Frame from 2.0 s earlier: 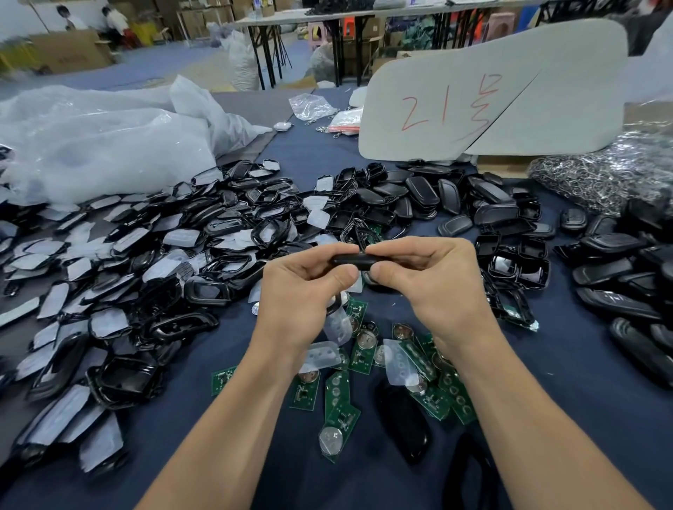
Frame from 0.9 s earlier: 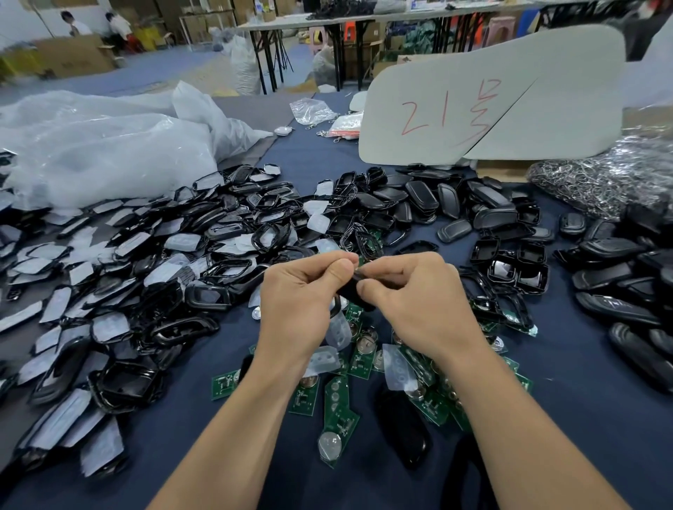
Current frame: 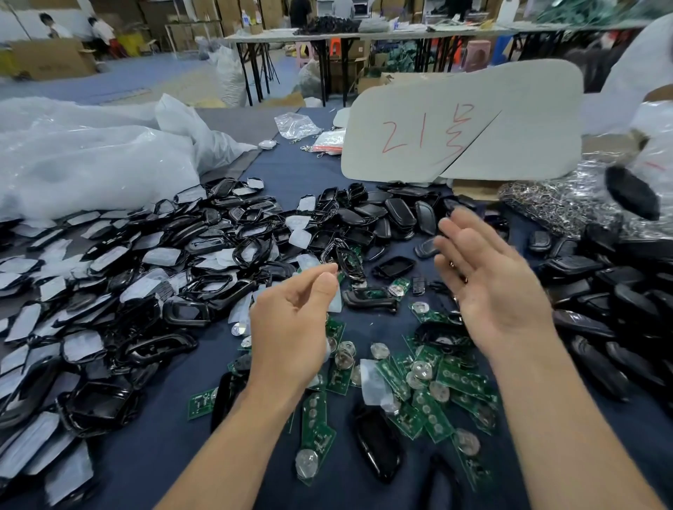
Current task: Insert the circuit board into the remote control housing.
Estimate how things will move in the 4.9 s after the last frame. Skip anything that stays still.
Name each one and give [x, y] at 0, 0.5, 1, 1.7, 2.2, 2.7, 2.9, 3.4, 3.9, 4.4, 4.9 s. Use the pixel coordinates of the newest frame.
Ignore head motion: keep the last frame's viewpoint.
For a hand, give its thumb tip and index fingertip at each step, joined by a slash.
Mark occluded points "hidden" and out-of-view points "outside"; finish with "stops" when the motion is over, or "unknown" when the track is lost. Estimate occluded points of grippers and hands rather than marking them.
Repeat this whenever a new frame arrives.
black remote housing shell: [392, 267] [404, 263] [316, 288] [326, 265] [326, 270] [324, 263] [316, 274] [337, 273] [348, 269] [347, 272] [344, 274]
green circuit board: [400, 286] [400, 286] [400, 286] [381, 287] [357, 274] [352, 271] [352, 269] [354, 280] [360, 275] [354, 279] [348, 279]
left hand: [331, 272]/[338, 262] [332, 288]/[344, 259] [323, 283]/[335, 253] [330, 271]/[338, 251] [332, 269]/[342, 246] [324, 257]/[325, 256] [316, 255]/[329, 268] [332, 279]/[339, 250] [334, 292]/[344, 257] [336, 294]/[353, 264] [343, 290]/[350, 264]
right hand: [455, 232]/[456, 217] [403, 272]/[394, 270] [400, 288]/[382, 264] [391, 268]/[385, 278] [364, 282]/[369, 264] [360, 277]/[361, 270] [364, 271]/[365, 274] [363, 273]/[367, 263] [366, 263]/[369, 260] [361, 269]/[365, 269] [350, 271]/[360, 262]

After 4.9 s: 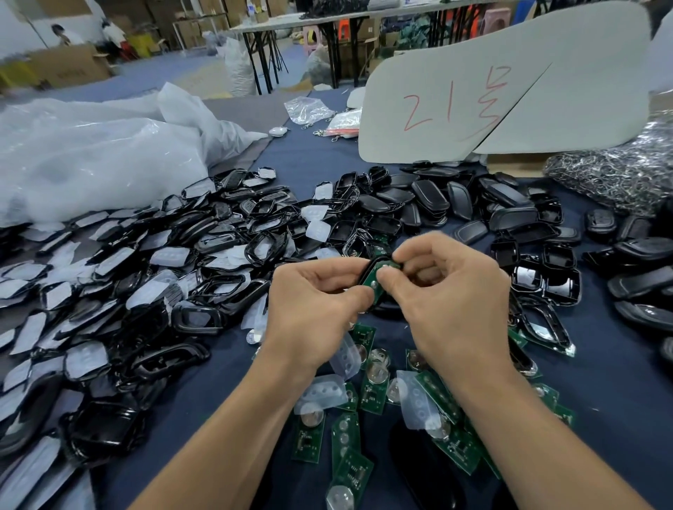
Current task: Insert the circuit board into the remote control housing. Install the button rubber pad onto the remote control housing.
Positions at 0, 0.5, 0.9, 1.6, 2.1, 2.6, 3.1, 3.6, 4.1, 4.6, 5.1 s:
black remote housing shell: [376, 273] [375, 276] [251, 229] [111, 255] [109, 256] [135, 238] [301, 242] [291, 249] [315, 259] [324, 257] [342, 254]
green circuit board: [377, 278] [376, 280] [251, 229] [101, 253] [98, 253] [135, 237] [302, 242] [292, 250] [316, 266] [326, 256] hidden
black remote cover with rubber pad: hidden hidden hidden hidden hidden [233, 209] [351, 245] [336, 255] [356, 246] [346, 252] [347, 253]
left hand: [372, 290]/[381, 261] [373, 293]/[389, 271] [258, 239]/[256, 231] [129, 259]/[128, 254] [127, 262]/[118, 257] [178, 249]/[161, 244] [333, 261]/[329, 259] [340, 257]/[316, 269] [319, 243]/[344, 259] [318, 240]/[323, 240] [346, 257]/[354, 237]
right hand: [379, 268]/[392, 256] [383, 275]/[379, 274] [346, 292]/[331, 289] [190, 212]/[164, 225] [186, 256]/[186, 255] [249, 218]/[241, 234] [361, 259]/[351, 276] [338, 283]/[336, 236] [349, 274]/[347, 247] [343, 282]/[338, 246] [345, 287]/[339, 248]

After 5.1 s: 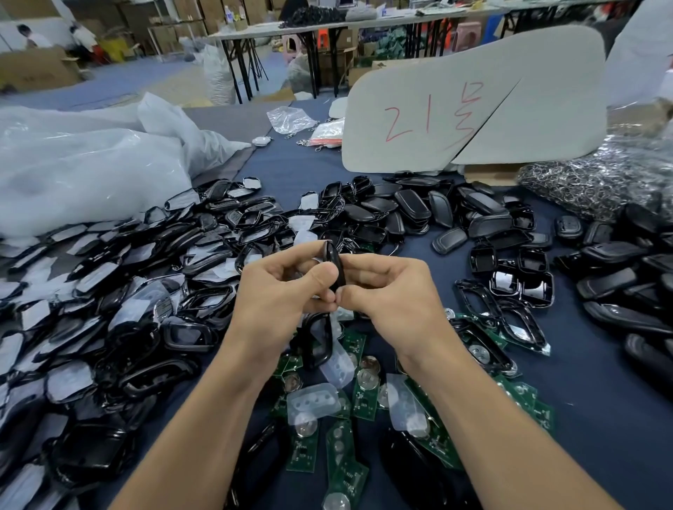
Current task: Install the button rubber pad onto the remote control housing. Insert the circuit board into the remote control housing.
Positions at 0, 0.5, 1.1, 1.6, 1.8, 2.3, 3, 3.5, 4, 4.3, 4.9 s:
black remote housing shell: [330, 265] [336, 268] [335, 262] [332, 270] [334, 266] [339, 265] [337, 275] [333, 298] [346, 293] [341, 284] [367, 257]
black remote cover with rubber pad: [335, 264] [341, 268] [340, 262] [338, 270] [339, 266] [344, 265] [342, 275] [335, 298] [348, 294] [343, 285] [369, 257]
left hand: [334, 268]/[341, 248] [341, 278]/[349, 257] [340, 268]/[333, 248] [334, 268]/[333, 249] [342, 276]/[340, 248] [341, 273]/[344, 256] [343, 286]/[348, 262] [322, 273]/[327, 265] [338, 274]/[347, 266] [343, 276]/[342, 251] [333, 250]/[353, 258]
right hand: [334, 296]/[327, 260] [330, 300]/[332, 262] [333, 289]/[337, 263] [338, 285]/[336, 261] [335, 293]/[336, 266] [333, 300]/[340, 267] [335, 304]/[333, 276] [338, 293]/[325, 278] [349, 280]/[342, 270] [353, 292]/[345, 284] [371, 267]/[371, 257]

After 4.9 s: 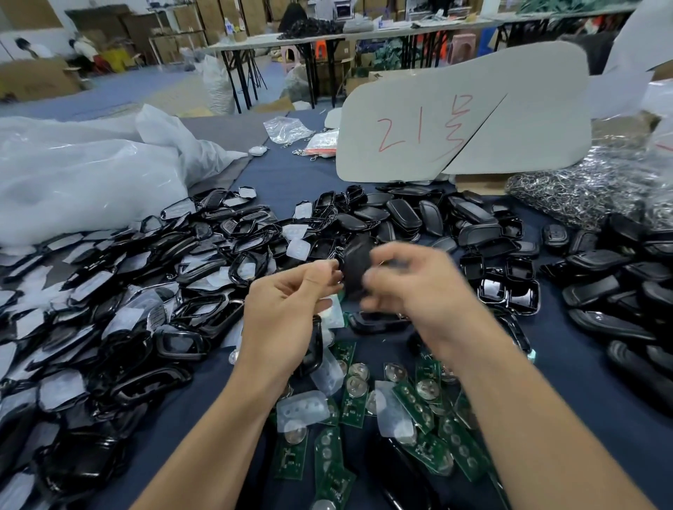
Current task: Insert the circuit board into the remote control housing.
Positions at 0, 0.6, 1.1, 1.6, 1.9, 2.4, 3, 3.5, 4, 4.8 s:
dark grey remote cover: [443, 245] [429, 261] [420, 275] [413, 272] [408, 270] [400, 267] hidden hidden hidden hidden
black remote housing shell: hidden hidden hidden [356, 299] [306, 261] [299, 290] [334, 282] [344, 289] [350, 302] [342, 302]
green circuit board: hidden hidden hidden hidden hidden hidden [362, 252] [358, 269] [352, 298] [345, 300]
left hand: [323, 259]/[343, 266] [331, 266]/[349, 269] [331, 280]/[348, 279] [375, 314]/[370, 244] [318, 261]/[290, 229] [299, 276]/[309, 265] [336, 299]/[331, 253] [349, 303]/[338, 253] [347, 335]/[360, 264] [342, 323]/[351, 265]
right hand: [361, 275]/[361, 265] [420, 276]/[418, 255] [436, 272]/[413, 277] [367, 261]/[338, 263] [369, 286]/[355, 289] [368, 315]/[341, 295] [365, 265]/[378, 260] [367, 271]/[380, 250] [359, 288]/[350, 278] [350, 290]/[347, 279]

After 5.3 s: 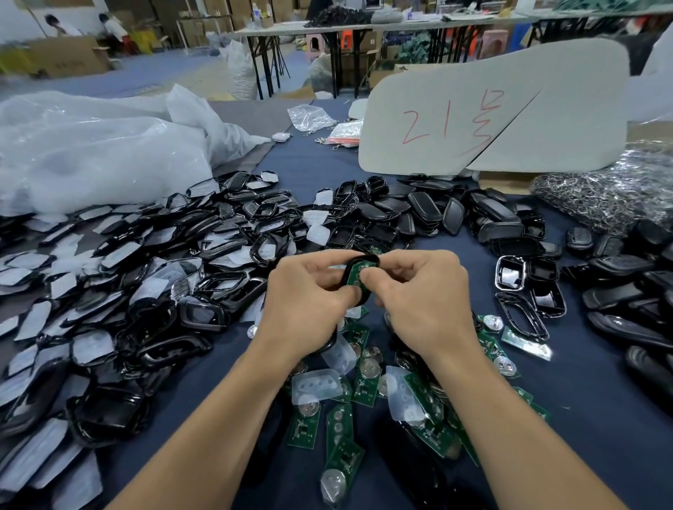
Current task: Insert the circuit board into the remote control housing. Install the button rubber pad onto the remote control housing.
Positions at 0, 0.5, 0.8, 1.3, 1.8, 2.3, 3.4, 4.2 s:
black remote housing shell: [360, 277] [279, 242] [236, 243] [205, 238] [207, 235] [210, 235] [316, 263] [293, 251]
green circuit board: [360, 276] [278, 239] [231, 234] [197, 231] [201, 229] [205, 227] [316, 264] [291, 251]
black remote cover with rubber pad: hidden hidden hidden hidden hidden hidden [366, 255] [347, 273]
left hand: [354, 291]/[368, 257] [283, 253]/[286, 247] [237, 243]/[244, 236] [210, 240]/[211, 230] [214, 238]/[212, 228] [217, 237]/[215, 227] [342, 265]/[347, 254] [316, 238]/[325, 228]
right hand: [365, 270]/[369, 281] [363, 261]/[349, 254] [320, 209]/[305, 211] [280, 193]/[262, 196] [251, 206]/[242, 191] [258, 201]/[252, 193] [353, 277]/[351, 265] [352, 284]/[331, 271]

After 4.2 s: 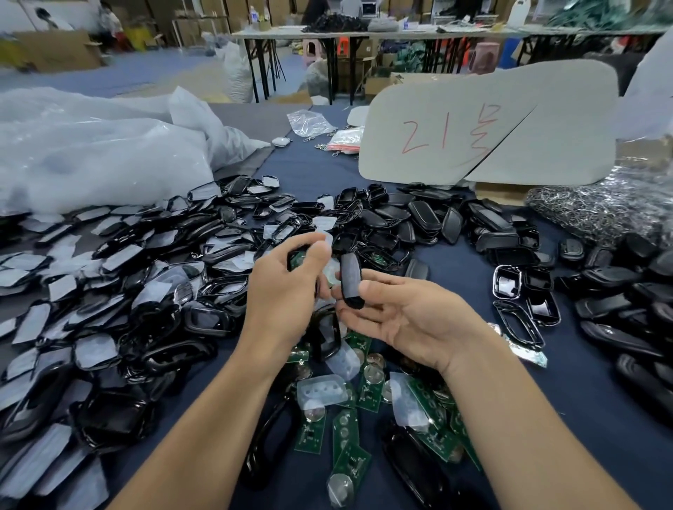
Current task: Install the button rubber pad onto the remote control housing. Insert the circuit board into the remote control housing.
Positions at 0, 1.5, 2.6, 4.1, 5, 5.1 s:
black remote housing shell: [300, 258] [340, 281] [350, 289] [337, 272] hidden hidden
black remote cover with rubber pad: [351, 280] [345, 280] [353, 287] [340, 270] hidden hidden
left hand: [323, 245]/[331, 236] [355, 292]/[347, 253] [336, 265]/[346, 262] [330, 247]/[361, 266] [332, 255]/[343, 244] [333, 256]/[348, 247]
right hand: [357, 291]/[335, 278] [348, 313]/[340, 278] [358, 298]/[341, 256] [339, 282]/[333, 280] [389, 329]/[405, 324] [389, 314]/[403, 318]

